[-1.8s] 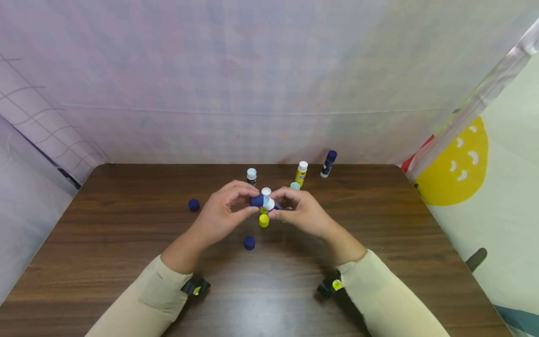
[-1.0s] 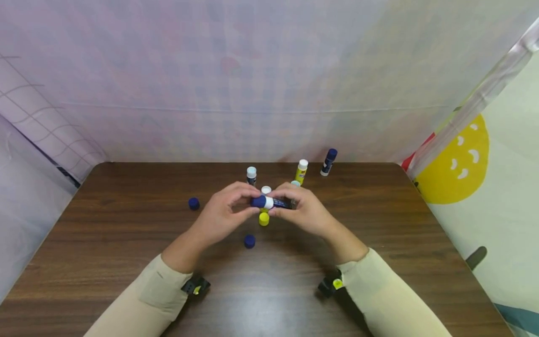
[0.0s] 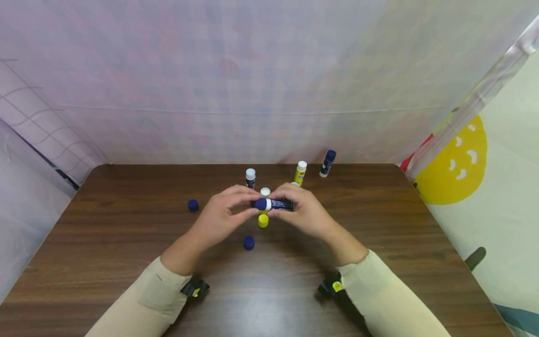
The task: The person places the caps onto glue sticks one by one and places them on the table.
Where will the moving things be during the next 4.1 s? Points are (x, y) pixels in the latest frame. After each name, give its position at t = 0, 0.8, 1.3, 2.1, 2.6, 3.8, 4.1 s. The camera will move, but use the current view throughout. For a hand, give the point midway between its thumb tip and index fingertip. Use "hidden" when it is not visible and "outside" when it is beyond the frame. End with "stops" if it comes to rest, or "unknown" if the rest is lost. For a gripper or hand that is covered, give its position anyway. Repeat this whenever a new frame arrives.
dark blue glue stick: (278, 205) (279, 206) (279, 206) (278, 205) (277, 205) (283, 194) (289, 186)
dark blue cap: (260, 204) (263, 205) (263, 205) (262, 203) (262, 203) (267, 188) (276, 179)
left hand: (268, 205) (271, 205) (270, 204) (270, 202) (270, 203) (261, 198) (258, 196)
right hand: (275, 206) (274, 207) (273, 208) (272, 206) (275, 206) (282, 195) (289, 186)

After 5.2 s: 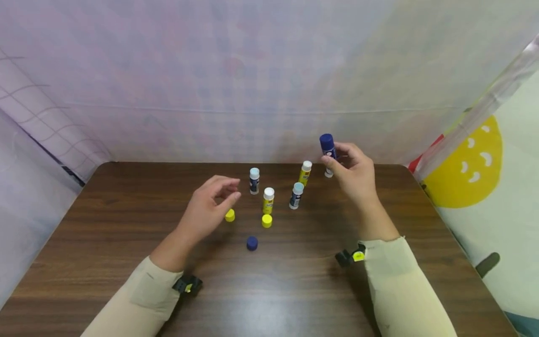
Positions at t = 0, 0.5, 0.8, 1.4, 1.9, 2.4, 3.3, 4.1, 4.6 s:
dark blue glue stick: (330, 154) (340, 153) (343, 155) (350, 158) (351, 161) (347, 165) (343, 167) stops
dark blue cap: (327, 141) (339, 140) (344, 142) (354, 144) (355, 148) (351, 153) (347, 156) stops
left hand: (248, 187) (242, 184) (236, 181) (227, 179) (222, 176) (220, 175) (216, 178) (214, 183) (214, 190)
right hand: (332, 152) (342, 149) (346, 150) (353, 152) (355, 154) (353, 159) (349, 161) stops

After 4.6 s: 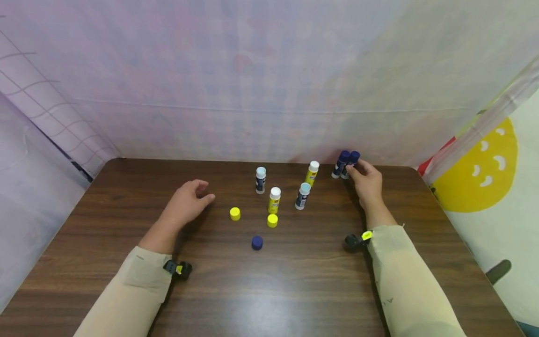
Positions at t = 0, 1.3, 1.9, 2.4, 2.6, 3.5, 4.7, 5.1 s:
dark blue cap: hidden (202, 200) (202, 200) (202, 200) (203, 200) (204, 196) (208, 193) (209, 192)
right hand: (356, 161) (356, 163) (360, 162) (365, 162) (365, 163) (356, 164) (328, 175) (320, 182)

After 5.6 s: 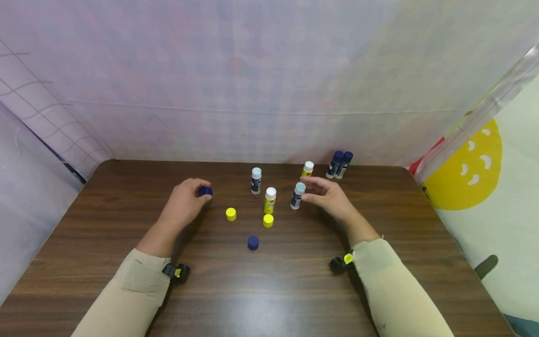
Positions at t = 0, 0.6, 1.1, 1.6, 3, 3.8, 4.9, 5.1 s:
dark blue glue stick: (297, 196) (297, 196) (298, 196) (298, 195) (295, 194) (285, 199) (273, 211) (272, 213)
dark blue cap: (205, 191) (207, 191) (208, 190) (209, 189) (220, 190) (232, 192) (251, 203) (253, 205)
left hand: (219, 189) (221, 189) (222, 188) (223, 188) (233, 188) (245, 192) (265, 204) (266, 207)
right hand: (308, 188) (304, 192) (303, 194) (303, 195) (301, 193) (291, 199) (278, 210) (276, 211)

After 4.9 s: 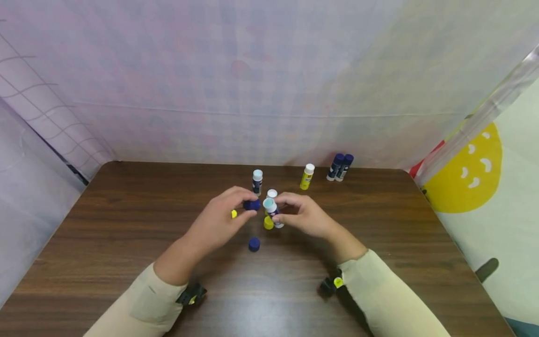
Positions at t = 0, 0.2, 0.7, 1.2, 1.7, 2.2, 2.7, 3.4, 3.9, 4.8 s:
dark blue glue stick: (274, 213) (273, 214) (270, 220) (271, 220) (272, 217) (274, 215) (274, 216) (274, 215) (275, 211) (288, 194)
dark blue cap: (252, 205) (254, 207) (257, 210) (258, 211) (260, 211) (262, 209) (262, 210) (262, 210) (264, 205) (278, 186)
left hand: (266, 206) (267, 208) (270, 211) (270, 211) (271, 208) (271, 206) (271, 207) (272, 207) (273, 203) (276, 189)
right hand: (279, 211) (277, 213) (274, 217) (272, 219) (273, 218) (274, 216) (274, 216) (272, 216) (275, 212) (290, 196)

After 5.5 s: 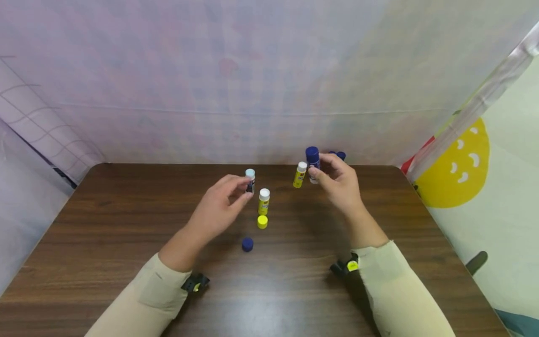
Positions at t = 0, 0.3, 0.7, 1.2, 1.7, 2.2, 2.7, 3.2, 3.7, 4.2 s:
dark blue glue stick: (313, 168) (331, 162) (347, 159) (350, 162) (350, 164) (346, 165) stops
dark blue cap: (312, 154) (334, 146) (353, 145) (358, 150) (357, 153) (352, 153) (351, 154) stops
left hand: (260, 188) (258, 188) (257, 189) (253, 188) (251, 189) (250, 190) (249, 195) (249, 203) (247, 206) (245, 208)
right hand: (317, 165) (335, 156) (352, 152) (357, 155) (355, 158) (353, 158) stops

